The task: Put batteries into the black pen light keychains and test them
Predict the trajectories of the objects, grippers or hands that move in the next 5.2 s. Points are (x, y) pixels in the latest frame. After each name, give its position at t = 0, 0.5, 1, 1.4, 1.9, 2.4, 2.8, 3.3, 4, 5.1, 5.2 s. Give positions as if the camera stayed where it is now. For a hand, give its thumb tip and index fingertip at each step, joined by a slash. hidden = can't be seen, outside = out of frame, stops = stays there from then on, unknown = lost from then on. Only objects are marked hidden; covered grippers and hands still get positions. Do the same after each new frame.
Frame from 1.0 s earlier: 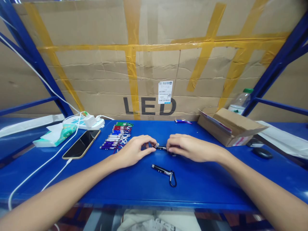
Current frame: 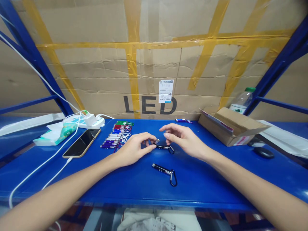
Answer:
black pen light keychain: (156, 141) (162, 139) (159, 143) (158, 144) (155, 145) (156, 143) (154, 143) (155, 145) (154, 144) (159, 154) (159, 153)
left hand: (156, 146)/(157, 143) (156, 145)/(159, 143) (156, 143)/(158, 146) (156, 144)/(158, 148) (156, 148)/(158, 145) (154, 144)/(157, 141) (155, 144)/(156, 145) (155, 143)/(155, 149) (156, 146)/(156, 147) (156, 154)/(157, 153) (156, 153)/(156, 151)
right hand: (164, 135)/(161, 132) (163, 139)/(162, 139) (165, 143)/(161, 145) (166, 144)/(160, 148) (160, 146)/(163, 145) (160, 143)/(165, 143) (158, 146)/(164, 145) (157, 146)/(163, 147) (157, 146)/(165, 145) (168, 155)/(167, 155) (167, 153)/(170, 156)

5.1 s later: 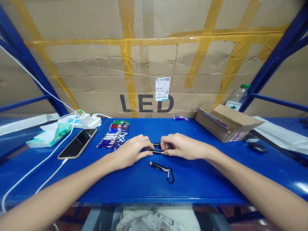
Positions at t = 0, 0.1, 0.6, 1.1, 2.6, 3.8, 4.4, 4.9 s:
black pen light keychain: (158, 167) (158, 167) (159, 164) (160, 163) (153, 156) (152, 155) (123, 171) (98, 164)
black pen light keychain: (156, 145) (156, 145) (162, 146) (161, 147) (155, 149) (156, 152) (129, 168) (101, 163)
black pen light keychain: (156, 152) (157, 152) (158, 152) (158, 152) (153, 152) (153, 152) (132, 168) (119, 165)
left hand: (154, 153)/(154, 151) (153, 152)/(153, 150) (156, 165)/(161, 150) (156, 164)/(160, 158) (156, 160)/(158, 148) (156, 160)/(161, 147) (127, 175)/(132, 165) (103, 167)/(109, 157)
right hand: (165, 153)/(165, 153) (165, 152)/(167, 154) (167, 138)/(168, 138) (167, 144)/(165, 144) (161, 154)/(166, 144) (165, 145)/(169, 147) (166, 139)/(163, 130) (167, 136)/(164, 127)

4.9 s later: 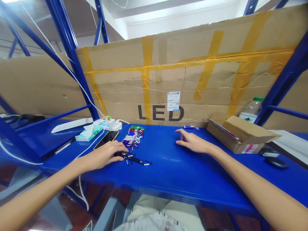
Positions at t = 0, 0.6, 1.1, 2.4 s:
black pen light keychain: (136, 160) (136, 160) (137, 161) (128, 154)
left hand: (125, 158)/(129, 152) (121, 153)/(124, 151) (123, 150)/(126, 145) (125, 151)/(126, 146)
right hand: (177, 141)/(175, 133) (155, 177)/(143, 164) (152, 187)/(142, 169) (190, 130)/(191, 129)

